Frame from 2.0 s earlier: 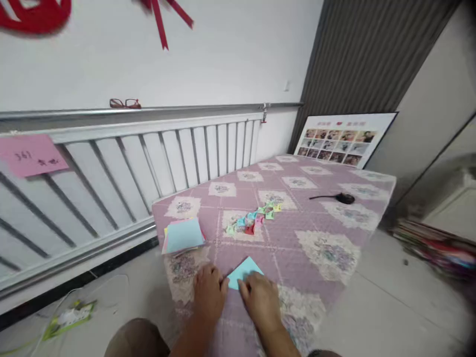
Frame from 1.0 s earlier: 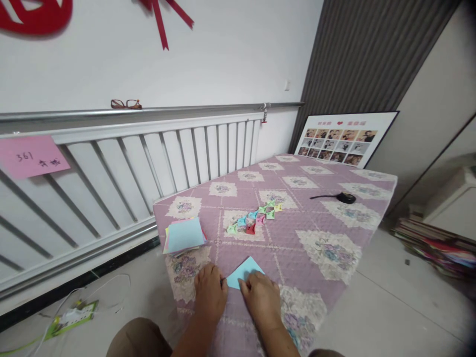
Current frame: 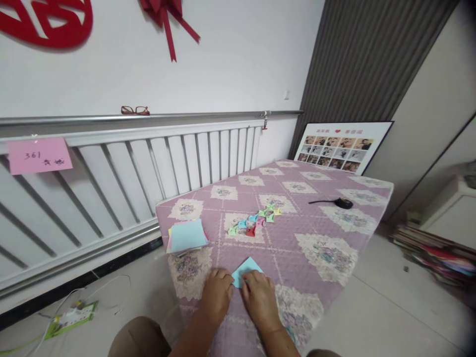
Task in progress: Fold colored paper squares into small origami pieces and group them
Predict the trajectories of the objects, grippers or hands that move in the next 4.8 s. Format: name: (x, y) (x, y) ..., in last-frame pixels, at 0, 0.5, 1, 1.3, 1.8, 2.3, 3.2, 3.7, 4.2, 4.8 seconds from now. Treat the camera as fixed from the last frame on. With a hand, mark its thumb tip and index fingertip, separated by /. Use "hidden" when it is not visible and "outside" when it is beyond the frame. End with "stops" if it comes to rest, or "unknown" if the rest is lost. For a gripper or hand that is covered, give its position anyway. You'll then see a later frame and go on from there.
light blue folded origami paper: (247, 271) (248, 270) (244, 268) (241, 269) (257, 265) (243, 273) (240, 272) stops
left hand: (229, 284)/(236, 285) (228, 286)/(236, 282) (227, 277)/(234, 280) (225, 277)/(233, 276) (226, 282)/(227, 267) (228, 282)/(239, 281) (228, 279)/(229, 279) (227, 273)/(224, 275) (225, 272)/(222, 275) (217, 271)/(221, 271)
right hand: (245, 280)/(242, 281) (240, 284)/(238, 285) (244, 280)/(241, 284) (246, 280)/(239, 276) (264, 270)/(261, 269) (252, 275)/(251, 267) (241, 282)/(242, 286) (244, 280)/(247, 287) stops

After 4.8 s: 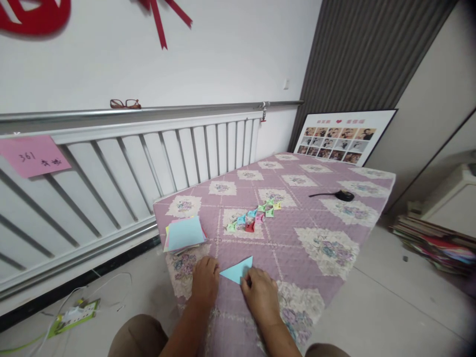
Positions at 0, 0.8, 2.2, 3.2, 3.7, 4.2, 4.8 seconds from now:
light blue folded origami paper: (237, 271) (242, 268) (230, 274) (222, 283) (224, 285) (227, 283) (231, 289)
left hand: (216, 268)/(219, 268) (233, 285)/(239, 280) (231, 283)/(233, 277) (215, 285)/(220, 285) (219, 292)/(223, 293) (221, 288)/(220, 281) (223, 286)/(229, 288)
right hand: (247, 278)/(246, 281) (247, 276)/(255, 255) (234, 283)/(239, 268) (229, 287)/(226, 286) (229, 286)/(226, 291) stops

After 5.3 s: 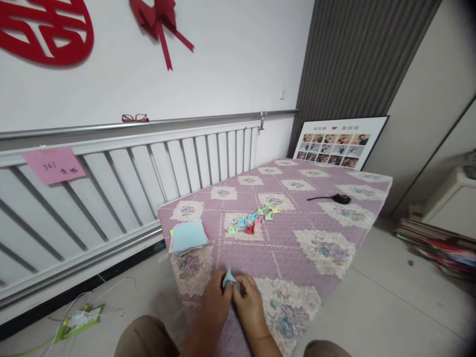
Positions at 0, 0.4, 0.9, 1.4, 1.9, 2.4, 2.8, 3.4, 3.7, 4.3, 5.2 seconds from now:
light blue folded origami paper: (229, 279) (230, 286) (226, 293) (229, 293) (228, 294) (226, 292) (222, 289) (226, 291) stops
left hand: (227, 282)/(231, 279) (220, 283)/(224, 280) (216, 286)/(221, 282) (222, 287)/(227, 285) (223, 293)/(228, 288) (229, 331)/(232, 298) (232, 339)/(232, 302) (231, 336)/(231, 301) (230, 335)/(230, 298) (221, 312)/(228, 293) (224, 307)/(229, 297)
right hand: (234, 282)/(232, 287) (237, 284)/(233, 286) (237, 286)/(232, 282) (238, 284)/(231, 283) (240, 294)/(228, 283) (239, 296)/(229, 287) (220, 312)/(216, 289) (233, 283)/(231, 271) (234, 301)/(228, 302) (241, 308)/(227, 297) (238, 303)/(227, 298)

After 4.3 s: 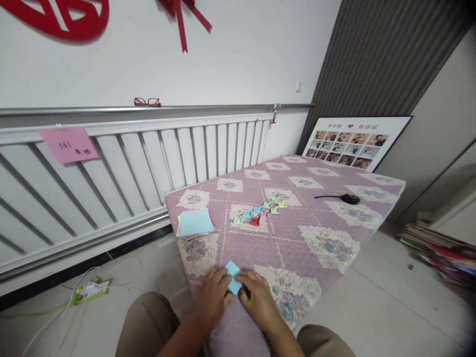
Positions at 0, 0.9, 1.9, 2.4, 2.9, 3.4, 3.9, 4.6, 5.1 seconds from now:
left hand: (226, 294)/(233, 278) (230, 290)/(235, 281) (222, 278)/(223, 281) (223, 272)/(220, 277) (223, 272)/(219, 277) (222, 272)/(218, 275) (229, 275)/(235, 271) (225, 285)/(232, 278) (216, 284)/(223, 279)
right hand: (246, 292)/(233, 281) (243, 287)/(233, 282) (241, 272)/(241, 277) (240, 269)/(242, 275) (239, 268)/(243, 274) (239, 268)/(244, 274) (243, 267)/(243, 270) (237, 283)/(230, 275) (247, 280)/(243, 274)

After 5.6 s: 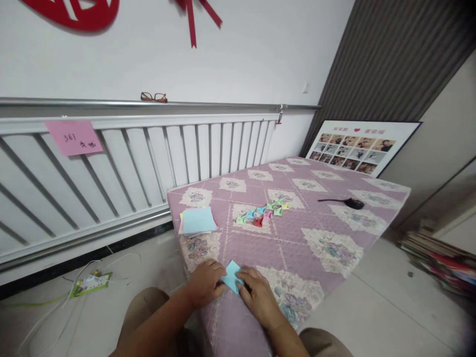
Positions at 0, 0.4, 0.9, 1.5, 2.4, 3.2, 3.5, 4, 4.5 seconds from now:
left hand: (226, 286)/(228, 278) (228, 284)/(228, 277) (225, 273)/(227, 277) (224, 271)/(221, 276) (223, 271)/(220, 275) (233, 278)/(233, 276) (225, 280)/(228, 277) (217, 278)/(222, 279) (228, 281)/(233, 277)
right hand: (241, 284)/(234, 277) (244, 284)/(233, 278) (236, 279)/(234, 276) (233, 267)/(236, 273) (233, 268)/(236, 273) (233, 263)/(238, 265) (232, 262)/(237, 265) (233, 262)/(237, 265) (237, 263)/(238, 265)

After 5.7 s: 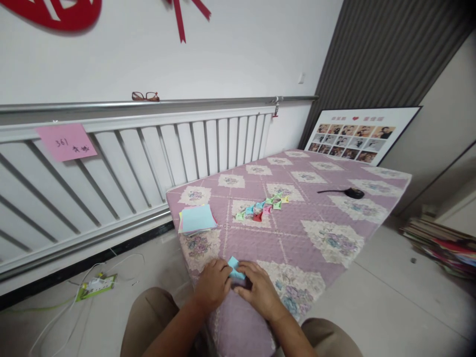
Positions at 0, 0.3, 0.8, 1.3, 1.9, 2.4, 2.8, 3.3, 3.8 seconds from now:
light blue folded origami paper: (236, 270) (235, 268) (237, 270) (238, 288) (238, 294) stops
left hand: (229, 279)/(234, 273) (229, 273)/(232, 271) (228, 269)/(231, 273) (231, 283)/(231, 286) (230, 289)/(234, 287) (231, 307)/(240, 296) (229, 314)/(241, 301) (229, 315)/(241, 301) (232, 312)/(240, 305)
right hand: (238, 288)/(235, 272) (243, 277)/(235, 268) (242, 272)/(236, 273) (246, 284)/(243, 289) (249, 291)/(241, 289) (250, 303)/(238, 289) (252, 301)/(245, 287) (243, 288)/(241, 283) (244, 292)/(243, 290)

